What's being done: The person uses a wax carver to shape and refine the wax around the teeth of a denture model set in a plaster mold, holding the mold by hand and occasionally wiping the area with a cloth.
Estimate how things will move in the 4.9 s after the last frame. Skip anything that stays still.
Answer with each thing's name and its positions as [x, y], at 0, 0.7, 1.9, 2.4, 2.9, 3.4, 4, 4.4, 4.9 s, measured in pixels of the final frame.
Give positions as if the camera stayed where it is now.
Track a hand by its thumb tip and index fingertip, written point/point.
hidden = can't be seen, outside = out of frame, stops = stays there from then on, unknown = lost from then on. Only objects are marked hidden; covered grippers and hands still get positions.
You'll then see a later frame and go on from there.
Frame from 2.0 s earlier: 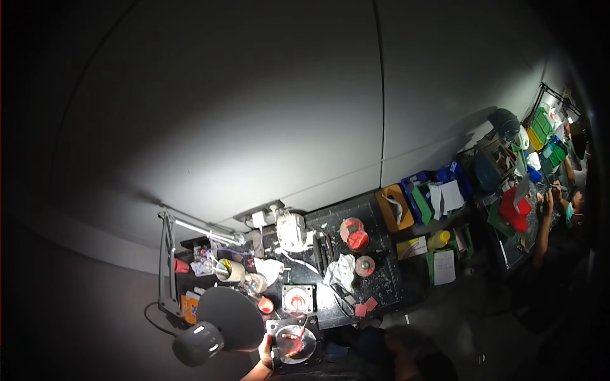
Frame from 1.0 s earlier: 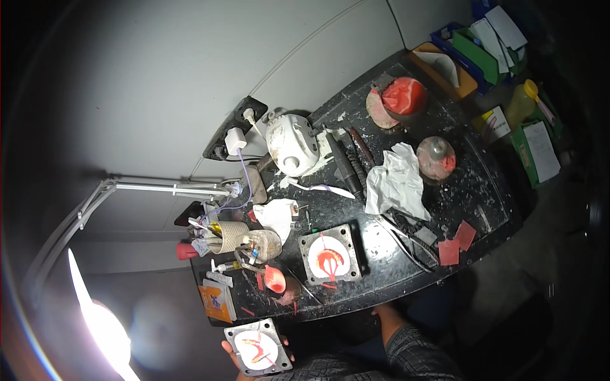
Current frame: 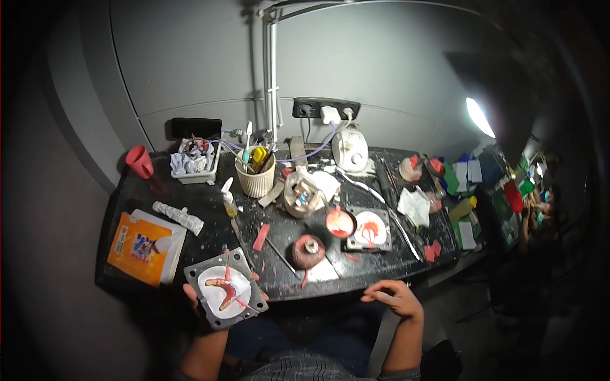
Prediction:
square metal flask with plaster and U-shaped wax denture: [226, 290] [239, 274] [237, 271] [225, 267] [221, 265] [220, 266] [218, 266] stops
crumpled white cloth: [415, 207] [415, 207] [415, 207] [415, 207] [415, 207] [412, 200] [409, 198] [437, 167] [410, 185]
left hand: [176, 285]/[227, 252] [196, 269]/[253, 253] [189, 260]/[243, 244] [185, 257]/[233, 241] [184, 252]/[226, 237] stops
right hand: [375, 295]/[370, 294] [431, 259]/[422, 253] [348, 295]/[351, 281] [360, 329]/[354, 304] [420, 262]/[425, 255] [408, 221]/[417, 213] [412, 197]/[416, 194] [432, 178]/[432, 174] [405, 192]/[410, 194]

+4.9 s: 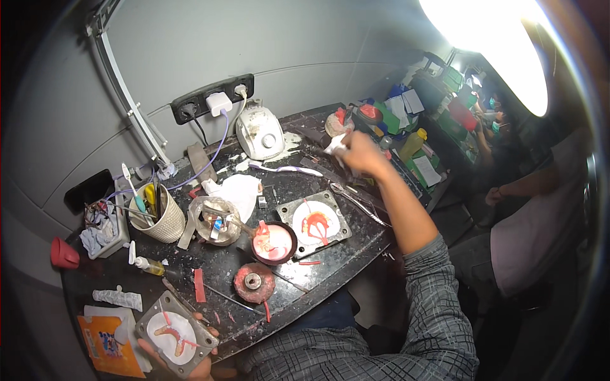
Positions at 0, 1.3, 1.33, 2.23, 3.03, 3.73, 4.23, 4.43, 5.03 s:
square metal flask with plaster and U-shaped wax denture: [175, 335] [173, 364] [174, 368] [184, 379] [212, 331] [216, 348] stops
crumpled white cloth: [336, 145] hidden hidden [340, 161] stops
metal wax carver knife: [175, 292] [175, 292] [175, 292] [193, 296] [277, 322] [263, 376] [264, 378] [267, 376] [276, 373]
left hand: [137, 333]/[164, 301] [141, 377]/[148, 329] outside/[146, 333] outside/[165, 341] [187, 336]/[200, 310] [159, 338]/[208, 309] stops
right hand: [333, 154]/[340, 154] [320, 164]/[322, 156] [320, 163]/[322, 156] [220, 303]/[219, 296] [273, 319]/[267, 309] [246, 359]/[237, 353] [244, 360]/[236, 354] [246, 359]/[239, 352] [253, 356]/[245, 349]

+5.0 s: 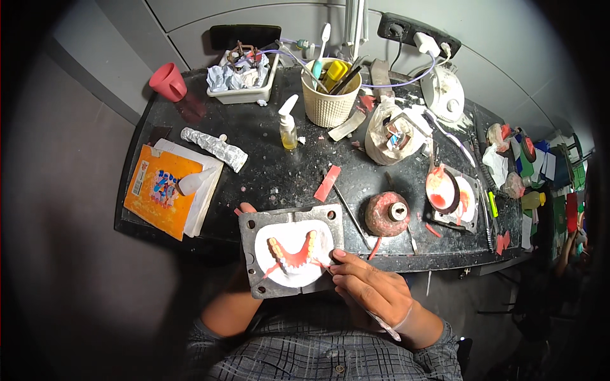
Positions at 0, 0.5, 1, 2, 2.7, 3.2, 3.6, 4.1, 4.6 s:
metal wax carver knife: [375, 317] [383, 310] [394, 296] [378, 293] [373, 299] [376, 304] [379, 299] [380, 289] [371, 290]
left hand: [232, 204]/[317, 208] [241, 197]/[328, 209] [243, 197]/[330, 213] [241, 199]/[324, 212] [239, 198]/[323, 213] [238, 199]/[324, 212] [239, 197]/[325, 209] [240, 197]/[330, 210] [239, 199]/[326, 215]
right hand: [336, 285]/[340, 274] [342, 281]/[345, 271] [356, 280]/[358, 271] [331, 281]/[332, 274] [337, 285]/[337, 277] [342, 285]/[343, 282] [347, 282]/[346, 279] [343, 279]/[343, 274] [332, 278]/[333, 270]

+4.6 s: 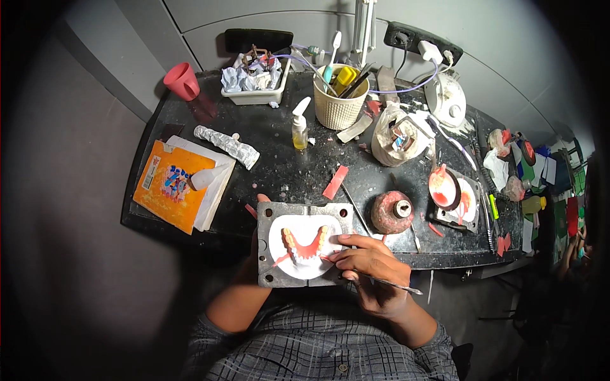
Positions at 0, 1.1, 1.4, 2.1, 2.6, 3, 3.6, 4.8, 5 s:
metal wax carver knife: [377, 279] [392, 272] [391, 281] [380, 283] [387, 288] [386, 288] [354, 312] [362, 308] [359, 304]
left hand: [250, 196]/[333, 213] [250, 189]/[335, 195] [255, 194]/[329, 205] [252, 191]/[336, 207] [251, 192]/[331, 206] [248, 192]/[334, 207] [248, 192]/[329, 199] [244, 198]/[330, 203] [239, 200]/[335, 206]
right hand: [339, 271]/[341, 263] [392, 275]/[389, 269] [354, 279]/[357, 269] [344, 273]/[343, 266] [349, 276]/[349, 271] [349, 277]/[349, 272] [346, 289]/[337, 265] [342, 265]/[348, 255] [342, 264]/[348, 255]

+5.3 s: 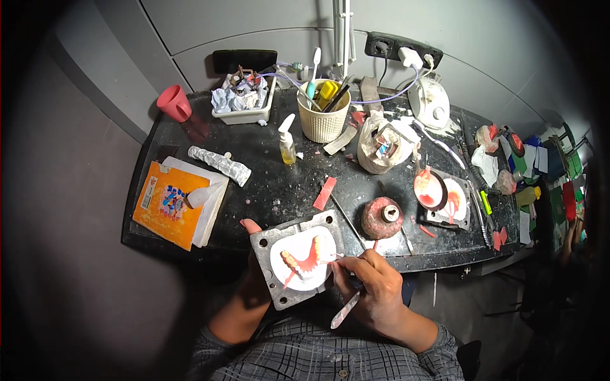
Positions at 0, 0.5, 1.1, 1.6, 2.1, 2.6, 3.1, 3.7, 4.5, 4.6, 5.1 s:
square metal flask with plaster and U-shaped wax denture: [299, 259] [295, 254] [296, 251] [294, 252] [290, 250] [278, 243] [285, 240] [282, 226] [290, 238] [290, 238] [293, 244]
metal wax carver knife: [350, 305] [345, 321] [339, 318] [381, 318] [394, 279] [349, 260] [402, 259] [395, 265] [351, 309] [349, 309] [345, 310]
left hand: [234, 220]/[315, 224] [236, 216]/[315, 214] [239, 216]/[315, 217] [237, 209]/[327, 209] [246, 209]/[313, 211] [266, 211]/[302, 205] [210, 209]/[280, 193] [255, 241]/[265, 238] [304, 301]/[265, 214] [314, 293]/[276, 208] [311, 286]/[283, 209]
right hand: [335, 272]/[341, 261] [332, 285]/[333, 262] [334, 283]/[333, 259] [355, 279]/[353, 252] [362, 285]/[368, 266] [349, 268]/[373, 269] [375, 271]/[385, 268] [372, 262]/[372, 252] [320, 280]/[324, 267] [319, 280]/[323, 265] [320, 283]/[320, 264]

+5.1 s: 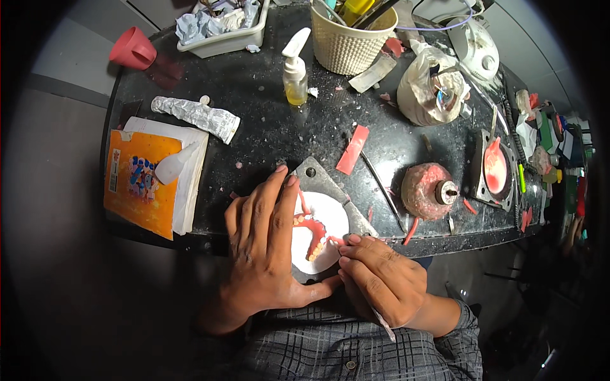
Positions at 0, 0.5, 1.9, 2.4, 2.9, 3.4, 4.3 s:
metal wax carver knife: [379, 317] [386, 323] [402, 289] [394, 288] stops
right hand: [347, 277]/[348, 256] [357, 281]/[355, 258] [360, 271]/[366, 259] [348, 269]/[353, 254] [355, 265]/[359, 255] [360, 268]/[365, 255] [355, 266]/[358, 252]

